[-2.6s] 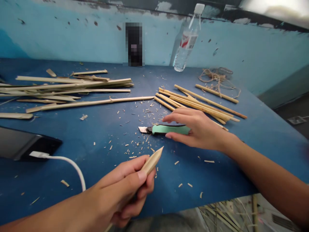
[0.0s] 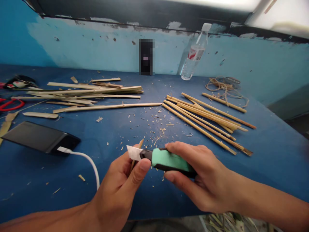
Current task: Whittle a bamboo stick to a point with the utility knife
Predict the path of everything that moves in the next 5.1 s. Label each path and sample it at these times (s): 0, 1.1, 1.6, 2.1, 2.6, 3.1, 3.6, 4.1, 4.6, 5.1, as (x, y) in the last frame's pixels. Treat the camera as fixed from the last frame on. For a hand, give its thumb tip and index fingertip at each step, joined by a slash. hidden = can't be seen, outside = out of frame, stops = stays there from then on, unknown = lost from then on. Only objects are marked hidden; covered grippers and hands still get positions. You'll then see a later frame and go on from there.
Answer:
green and black utility knife: (169, 160) (169, 157) (169, 158) (172, 158) (171, 158) (167, 151) (175, 131) (183, 133) stops
pointed flat bamboo stick: (132, 166) (133, 163) (132, 166) (134, 166) (135, 162) (135, 155) (145, 176) (155, 180) (161, 181) (158, 180)
left hand: (151, 157)/(141, 180) (149, 153)/(139, 173) (152, 155)/(148, 170) (152, 155)/(146, 173) (148, 156)/(138, 181) (149, 148)/(136, 172) (156, 167)/(152, 191) (167, 178)/(160, 202) (165, 181)/(162, 203) (166, 176)/(164, 199)
right hand: (169, 176)/(177, 170) (166, 172)/(163, 154) (168, 173)/(166, 156) (169, 172)/(164, 154) (168, 172)/(166, 158) (164, 165)/(164, 154) (172, 136)/(174, 133) (171, 185)/(160, 176) (187, 178)/(178, 168) (189, 169)/(183, 161)

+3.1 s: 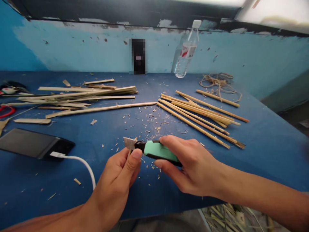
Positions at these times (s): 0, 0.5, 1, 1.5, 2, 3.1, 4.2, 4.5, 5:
green and black utility knife: (160, 151) (169, 130) (176, 133) (176, 133) (176, 133) (174, 132) (155, 164) stops
pointed flat bamboo stick: (129, 157) (140, 176) (149, 180) (155, 180) (153, 180) (142, 174) (125, 175) (125, 178) (124, 165)
left hand: (142, 148)/(131, 173) (150, 167)/(147, 191) (161, 178)/(155, 202) (159, 180)/(158, 203) (160, 176)/(160, 198) (148, 174)/(150, 173) (131, 172)/(132, 154) (129, 176)/(127, 152) (133, 162)/(138, 178)
right hand: (158, 165)/(158, 154) (167, 136)/(170, 132) (165, 184)/(154, 176) (180, 176)/(172, 167) (182, 167)/(177, 160) (171, 134)/(171, 126) (166, 172)/(157, 149) (169, 176)/(158, 150) (165, 174)/(158, 149)

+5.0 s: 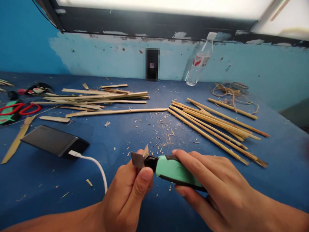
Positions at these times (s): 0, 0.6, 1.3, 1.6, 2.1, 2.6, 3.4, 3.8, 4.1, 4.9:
green and black utility knife: (174, 172) (175, 175) (177, 173) (180, 181) (180, 179) (180, 178) (180, 175) (179, 173) (180, 173) (185, 138)
pointed flat bamboo stick: (140, 170) (138, 174) (139, 172) (140, 172) (140, 172) (140, 175) (137, 179) (138, 175) (140, 172) (137, 191)
left hand: (150, 168)/(152, 185) (141, 169)/(143, 162) (150, 169)/(156, 177) (156, 168)/(156, 194) (148, 165)/(155, 167) (145, 169)/(150, 154) (147, 169)/(150, 160) (150, 168)/(153, 162) (152, 166)/(154, 179) (142, 154)/(160, 175)
right hand: (184, 185)/(175, 157) (183, 190)/(173, 161) (184, 191)/(174, 161) (192, 199)/(180, 162) (193, 198)/(183, 162) (193, 195)/(181, 164) (191, 195)/(177, 165) (187, 189)/(177, 165) (193, 192)/(181, 168) (184, 146)/(183, 136)

